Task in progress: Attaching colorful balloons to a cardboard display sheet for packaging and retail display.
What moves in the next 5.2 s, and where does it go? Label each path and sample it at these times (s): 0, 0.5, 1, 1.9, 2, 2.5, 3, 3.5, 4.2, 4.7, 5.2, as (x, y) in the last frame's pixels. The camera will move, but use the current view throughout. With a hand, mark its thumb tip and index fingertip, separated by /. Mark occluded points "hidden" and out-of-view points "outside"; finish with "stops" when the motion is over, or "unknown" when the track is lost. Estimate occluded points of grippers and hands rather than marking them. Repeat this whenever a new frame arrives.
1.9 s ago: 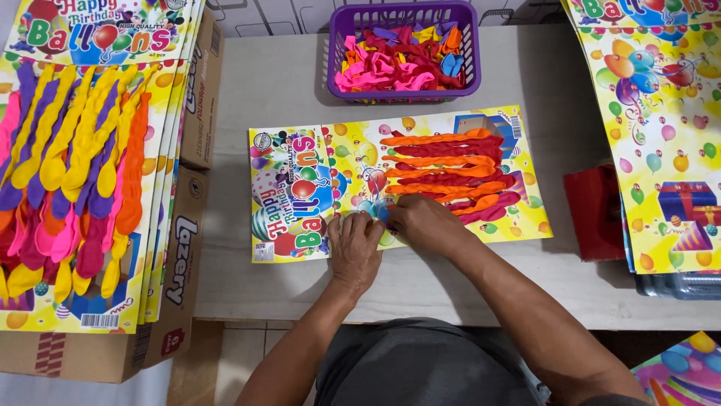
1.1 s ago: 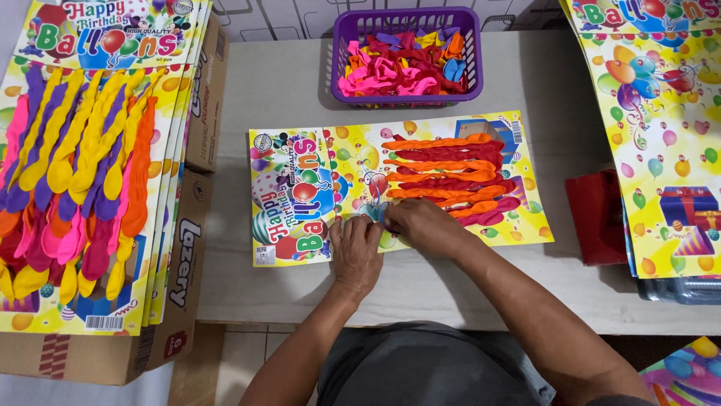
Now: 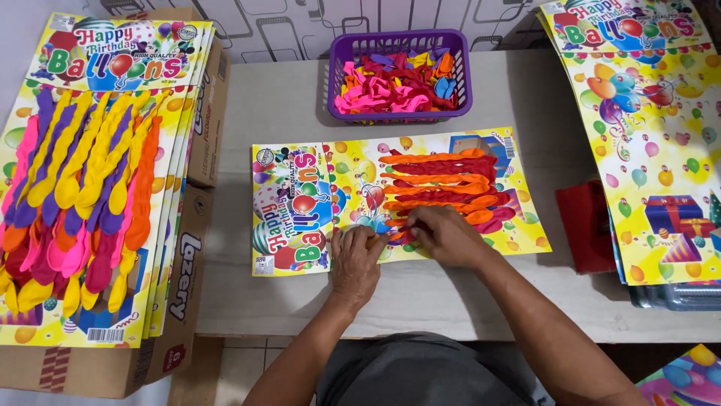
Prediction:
orange twisted balloon: (451, 219) (428, 227) (437, 226) (441, 222) (441, 222) (443, 223) (437, 222) stops
orange twisted balloon: (445, 64) (445, 64) (445, 64) (445, 64) (445, 64) (445, 64) (445, 64) (442, 62) (436, 55) (444, 161) (440, 217)
left hand: (376, 255)/(388, 240) (377, 258)/(394, 242) (377, 250)/(392, 238) (399, 266)/(389, 236) (396, 265)/(386, 236) (383, 239)/(378, 213) (389, 163)/(373, 136) (399, 147)/(390, 115) (412, 109)/(402, 75) (387, 179)/(387, 173) (389, 232)/(394, 227)
right hand: (412, 235)/(410, 226) (437, 229)/(428, 226) (448, 221)/(439, 214) (474, 212)/(472, 199) (475, 212)/(474, 200) (483, 211)/(481, 198) (466, 115)/(464, 104) (431, 78)/(433, 78) (463, 53)/(449, 42) (501, 146)/(497, 138) (480, 209)/(473, 198)

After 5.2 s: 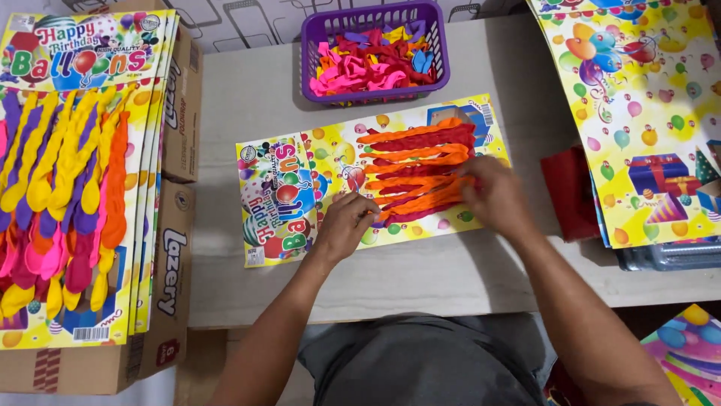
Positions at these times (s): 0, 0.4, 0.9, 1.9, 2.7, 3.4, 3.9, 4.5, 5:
orange twisted balloon: (425, 195) (432, 188) (442, 191) (438, 194) (430, 203) (432, 202) (429, 207) (426, 206) (427, 200)
left hand: (375, 213)/(380, 209) (377, 227)/(376, 210) (372, 246)/(378, 231) (366, 247)/(366, 233) (360, 243)/(365, 230) (351, 240)/(360, 225) (353, 238)/(355, 221) (357, 236)/(353, 221) (357, 229)/(353, 217)
right hand: (465, 184)/(458, 174) (400, 206)/(395, 199) (419, 231)/(406, 228) (424, 232)/(407, 228) (384, 238)/(384, 237) (370, 223)/(366, 219) (367, 227)/(368, 225) (366, 224)/(367, 223) (368, 219)/(368, 221)

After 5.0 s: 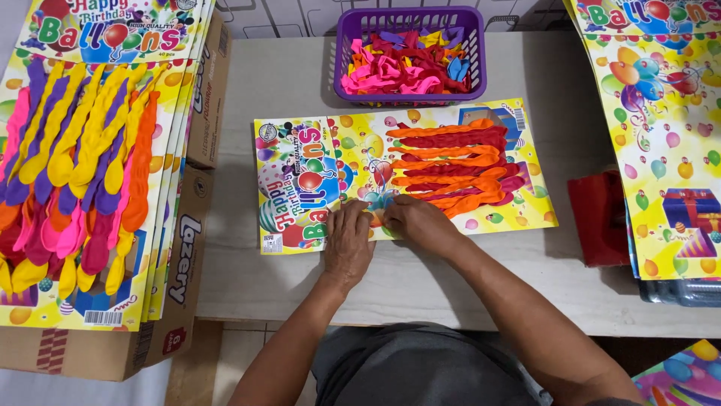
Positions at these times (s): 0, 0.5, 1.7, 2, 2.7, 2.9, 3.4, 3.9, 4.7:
yellow balloon display card: (403, 176) (408, 176) (412, 178) (406, 178) (411, 182) (404, 180) (400, 181) (402, 191) (403, 183)
orange twisted balloon: (453, 211) (456, 210) (440, 223) (451, 224) stops
left hand: (374, 232)/(372, 220) (378, 238)/(382, 225) (376, 238)/(388, 229) (375, 238)/(388, 227) (379, 253)/(388, 230) (358, 206)/(357, 183) (367, 144)/(360, 115) (369, 156)/(365, 133) (372, 113)/(370, 100)
right hand: (387, 224)/(386, 225) (397, 227)/(391, 214) (463, 219)/(456, 210) (500, 219)/(497, 209) (454, 197)/(463, 168) (494, 163)/(507, 145) (462, 127)/(468, 108) (486, 125)/(483, 114) (407, 88)/(399, 91)

